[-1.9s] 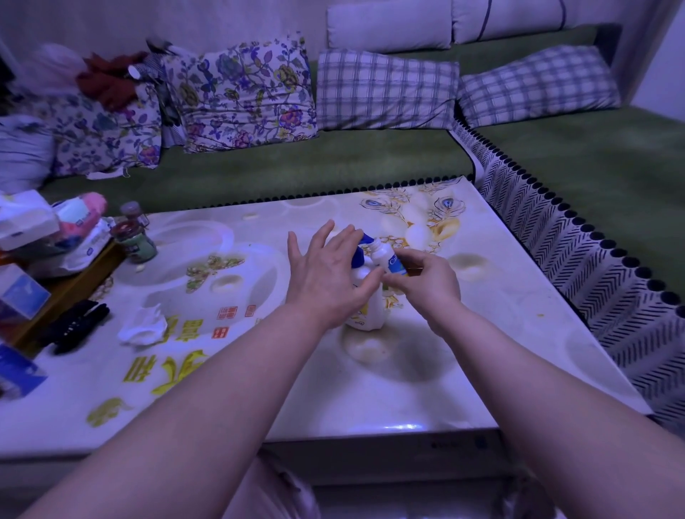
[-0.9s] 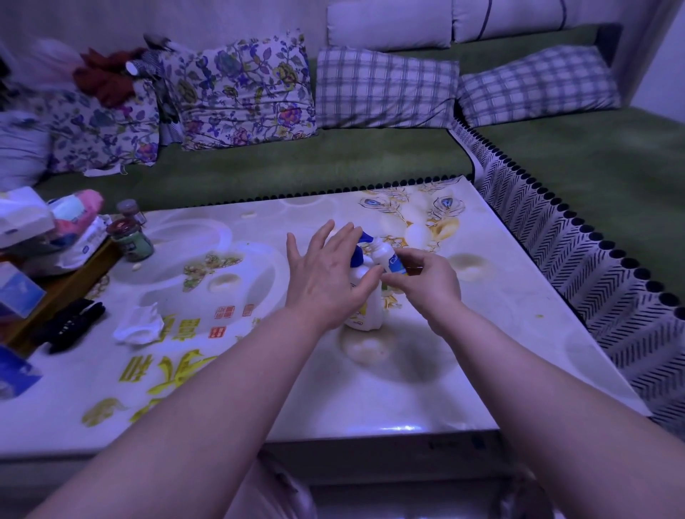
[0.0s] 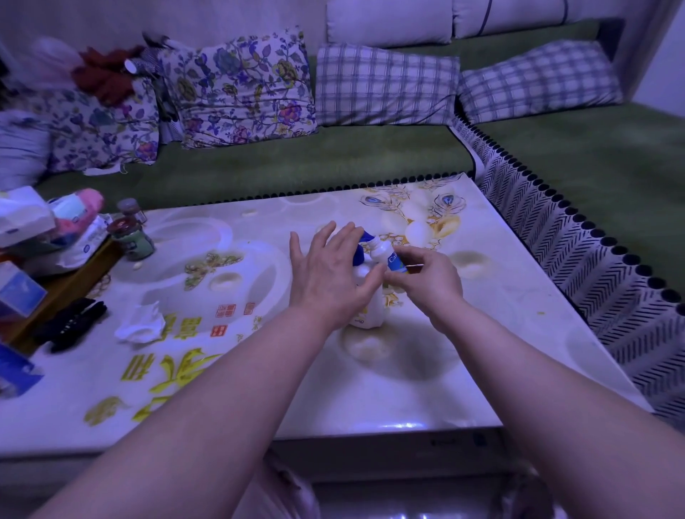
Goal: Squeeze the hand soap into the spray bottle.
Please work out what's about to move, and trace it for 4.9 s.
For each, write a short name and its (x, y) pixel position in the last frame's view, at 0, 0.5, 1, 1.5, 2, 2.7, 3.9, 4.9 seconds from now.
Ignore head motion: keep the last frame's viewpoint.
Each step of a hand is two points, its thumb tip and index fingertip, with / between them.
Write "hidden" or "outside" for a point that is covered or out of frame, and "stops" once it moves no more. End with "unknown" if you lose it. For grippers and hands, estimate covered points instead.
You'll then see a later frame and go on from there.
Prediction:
left hand: (380, 261)/(361, 230) (383, 262)/(363, 228) (381, 262)/(361, 227) (378, 261)/(360, 227) (381, 261)/(362, 225) (374, 264)/(359, 224) (369, 267)/(358, 225) (368, 268)/(357, 223)

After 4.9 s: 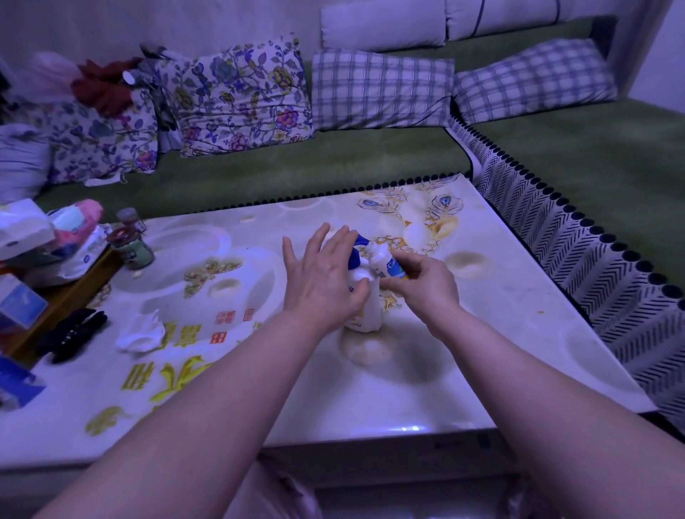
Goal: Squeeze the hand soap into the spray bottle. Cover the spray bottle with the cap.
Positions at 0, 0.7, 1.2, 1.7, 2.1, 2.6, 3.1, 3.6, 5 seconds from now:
white spray bottle with blue label: (390, 264) (389, 263) (390, 263) (390, 262) (392, 264) (407, 289) (403, 317) (370, 351) (402, 351)
left hand: (365, 272)/(353, 226) (358, 276)/(355, 233) (359, 276)/(354, 227) (357, 274)/(351, 209) (361, 273)/(346, 208) (353, 290)/(355, 223) (318, 306)/(315, 257) (269, 354)/(268, 331) (329, 347)/(327, 331)
right hand: (376, 282)/(381, 258) (375, 281)/(382, 256) (375, 278)/(381, 254) (377, 279)/(384, 255) (381, 284)/(388, 260) (399, 309)/(405, 282) (394, 335)/(399, 309) (366, 368)/(365, 345) (399, 364)/(398, 346)

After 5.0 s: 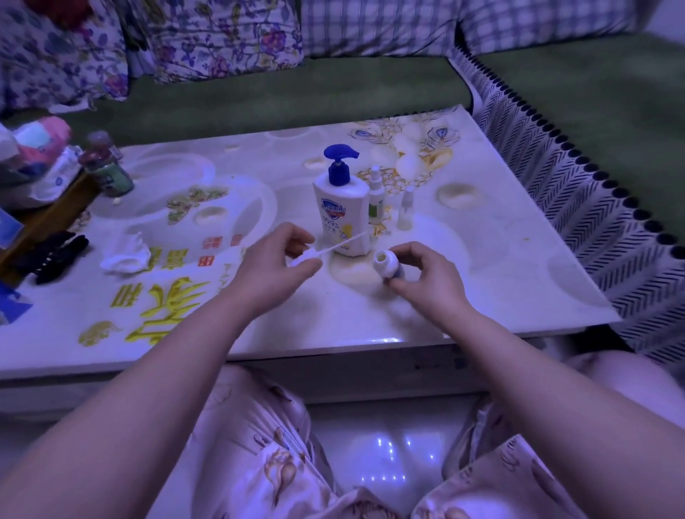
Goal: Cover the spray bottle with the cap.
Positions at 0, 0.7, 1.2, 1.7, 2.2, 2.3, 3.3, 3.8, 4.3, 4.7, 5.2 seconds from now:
white spray bottle with blue label: (389, 265) (411, 257) (393, 253) (392, 250) (387, 249) (388, 249) (383, 248) (379, 252) (387, 254) (460, 213) (456, 204)
white spray cap with long dip tube: (306, 258) (329, 233) (348, 239) (353, 235) (353, 230) (357, 231) (355, 228) (353, 226) (376, 215) (464, 179) (463, 179)
left hand: (317, 258)/(314, 243) (337, 237)/(339, 230) (359, 243)/(351, 233) (364, 238)/(357, 229) (361, 222)/(351, 229) (362, 232)/(364, 228) (363, 232)/(361, 224) (368, 223)/(355, 214) (384, 226)/(381, 200) (390, 248)/(396, 247) (400, 254)/(406, 252)
right hand: (385, 278)/(385, 260) (406, 266)/(401, 247) (388, 266)/(380, 238) (386, 262)/(376, 238) (381, 262)/(372, 234) (382, 261)/(373, 233) (380, 260)/(372, 234) (384, 257)/(372, 237) (383, 263)/(380, 233) (456, 223)/(472, 194) (453, 214)/(465, 193)

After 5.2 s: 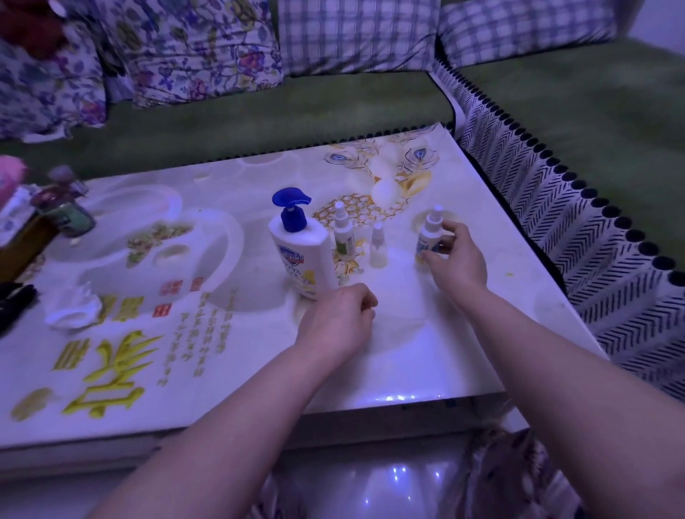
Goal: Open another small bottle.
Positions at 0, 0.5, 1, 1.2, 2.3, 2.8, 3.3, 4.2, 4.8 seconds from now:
small clear bottle: (378, 255) (378, 255) (378, 255) (378, 255) (381, 270) (366, 309) (352, 311) (360, 299) (363, 295)
small white spray cap: (378, 232) (378, 232) (378, 232) (378, 232) (379, 250) (326, 310) (312, 312) (324, 306) (322, 301)
left hand: (367, 305)/(375, 300) (373, 295)/(380, 289) (362, 301)/(369, 293) (354, 316)/(359, 311) (327, 312)/(325, 297) (326, 318)/(327, 290) (313, 305)/(306, 305) (323, 287)/(314, 309) (323, 289)/(307, 297)
right hand: (428, 252)/(441, 227) (423, 249)/(428, 235) (435, 260)/(449, 245) (408, 270)/(411, 257) (377, 277)/(389, 255) (359, 323)/(349, 275) (340, 321)/(336, 289) (350, 303)/(344, 269) (351, 299)/(346, 267)

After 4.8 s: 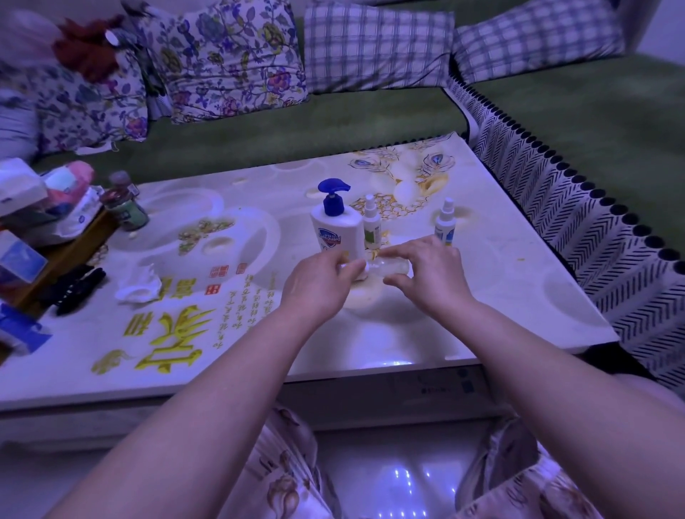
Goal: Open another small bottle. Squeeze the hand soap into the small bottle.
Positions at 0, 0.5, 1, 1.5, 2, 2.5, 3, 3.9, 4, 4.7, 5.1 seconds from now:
small clear bottle: (393, 266) (405, 261) (417, 250) (393, 257) (381, 255) (379, 251) (374, 224) (363, 206) stops
small white spray cap: (361, 268) (339, 260) (330, 261) (298, 298) (293, 310) (290, 302) hidden hidden hidden hidden hidden
left hand: (361, 257)/(347, 266) (336, 257)/(337, 249) (330, 259)/(331, 259) (292, 299)/(295, 297) (290, 312)/(291, 304) (293, 308)/(284, 288) (297, 214)/(298, 192) (310, 202)/(334, 170) (313, 203)/(335, 172) (313, 219)/(337, 185) (315, 214)/(335, 175)
right hand: (383, 270)/(378, 244) (399, 265)/(396, 242) (411, 258)/(415, 241) (388, 267)/(395, 250) (376, 265)/(383, 250) (373, 262)/(380, 246) (367, 232)/(377, 222) (355, 213)/(363, 201) (355, 212)/(364, 199) (356, 214)/(362, 200) (351, 210)/(359, 199)

